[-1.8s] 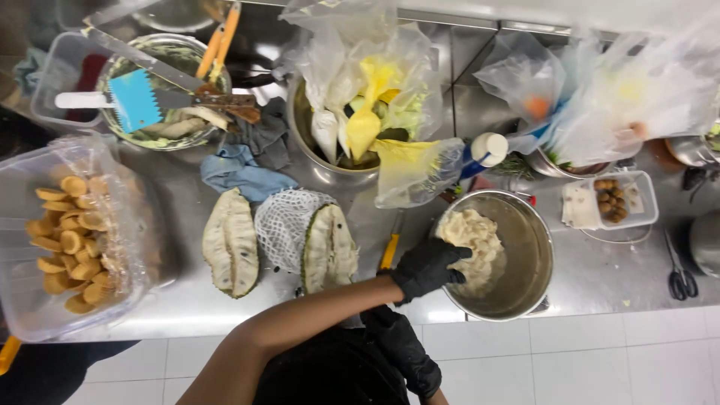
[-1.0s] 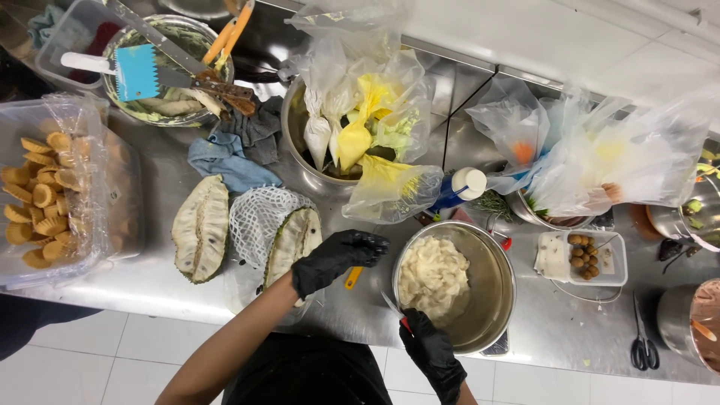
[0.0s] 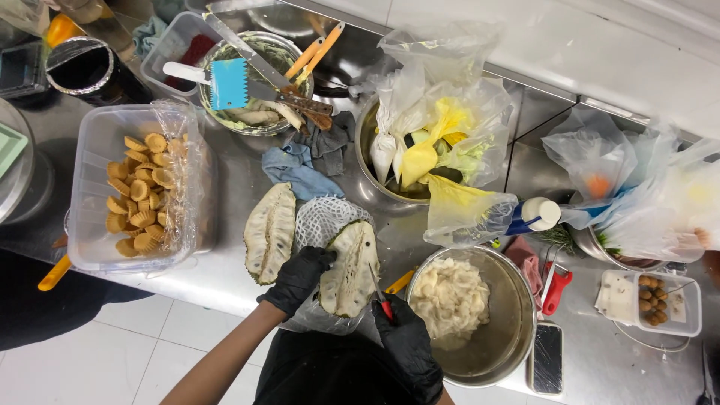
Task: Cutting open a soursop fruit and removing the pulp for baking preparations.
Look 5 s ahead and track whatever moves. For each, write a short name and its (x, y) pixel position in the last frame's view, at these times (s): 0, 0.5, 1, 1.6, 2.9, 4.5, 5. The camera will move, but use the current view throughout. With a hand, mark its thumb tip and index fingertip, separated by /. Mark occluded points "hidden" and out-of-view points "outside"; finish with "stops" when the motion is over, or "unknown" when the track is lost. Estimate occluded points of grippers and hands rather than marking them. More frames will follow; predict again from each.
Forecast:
red-handled paring knife: (381, 297) (370, 299) (365, 302) (364, 306) (379, 323) (363, 323) (475, 342)
small white pulp piece: hidden hidden hidden (348, 269) (362, 285) hidden hidden
left hand: (323, 266)/(330, 260) (319, 263)/(323, 257) (320, 271)/(325, 266) (340, 273)/(348, 262) (351, 287)/(360, 277) (323, 266)/(327, 254) (418, 300)/(417, 303)
right hand: (377, 309)/(385, 298) (363, 312)/(367, 303) (355, 320)/(360, 303) (363, 315)/(357, 301) (377, 328)/(360, 319) (366, 317)/(356, 306) (476, 350)/(459, 335)

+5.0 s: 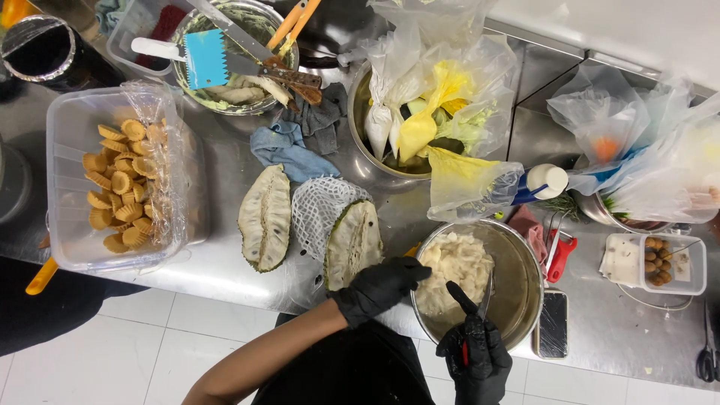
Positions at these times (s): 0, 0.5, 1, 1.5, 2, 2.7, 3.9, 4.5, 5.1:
red-handled paring knife: (479, 318) (439, 301) (418, 304) (381, 302) (384, 293) (396, 308) (388, 302) (389, 308) (384, 302)
small white pulp piece: hidden hidden hidden (342, 251) (364, 261) (365, 272) stops
left hand: (420, 276)/(419, 279) (325, 269)/(331, 261) (316, 274)/(320, 266) (330, 246)/(343, 239) (356, 267)/(362, 252) (356, 277)/(362, 268) (358, 275)/(367, 266) (362, 274)/(367, 264) (365, 276)/(375, 271)
right hand: (480, 327)/(462, 311) (436, 311)/(425, 293) (411, 313)/(400, 291) (378, 311)/(374, 285) (388, 312)/(380, 297) (399, 315)/(386, 314) (396, 327)/(388, 315) (389, 333)/(387, 300) (393, 336)/(395, 291)

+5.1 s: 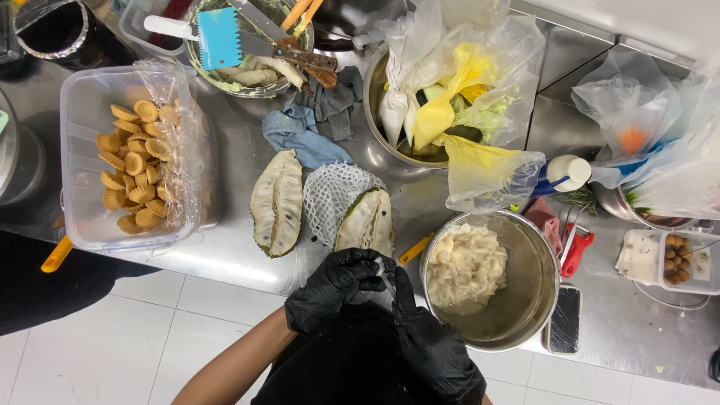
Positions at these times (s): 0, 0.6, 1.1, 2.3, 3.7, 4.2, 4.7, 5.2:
red-handled paring knife: (394, 295) (391, 293) (394, 298) hidden (409, 288) (385, 292) hidden hidden
left hand: (376, 269)/(386, 263) (371, 268)/(381, 265) (366, 259)/(373, 252) (412, 269)/(432, 249) (371, 204)/(370, 196) (335, 218)/(324, 214) (340, 262)/(336, 248) (343, 262)/(345, 254)
right hand: (403, 329)/(406, 285) (404, 329)/(400, 283) (398, 320)/(398, 278) (347, 287)/(345, 268) (404, 302)/(400, 282) (383, 301)/(381, 273) (362, 300)/(357, 274) (379, 289)/(381, 262)

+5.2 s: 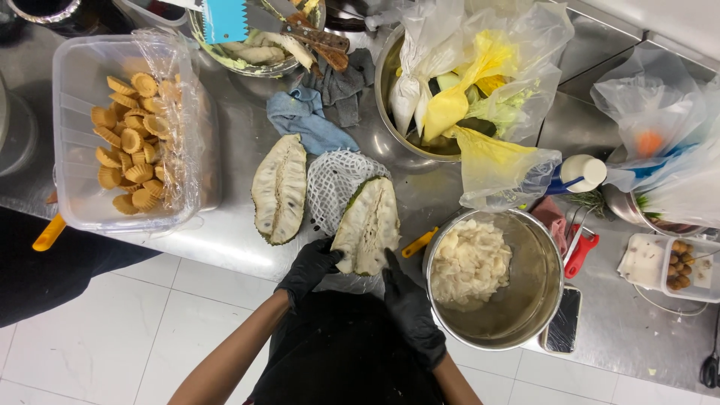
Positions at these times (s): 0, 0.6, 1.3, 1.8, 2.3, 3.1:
right hand: (380, 280)/(382, 253) (364, 291)/(360, 262) (365, 289)/(360, 280) (368, 291)/(371, 261) stops

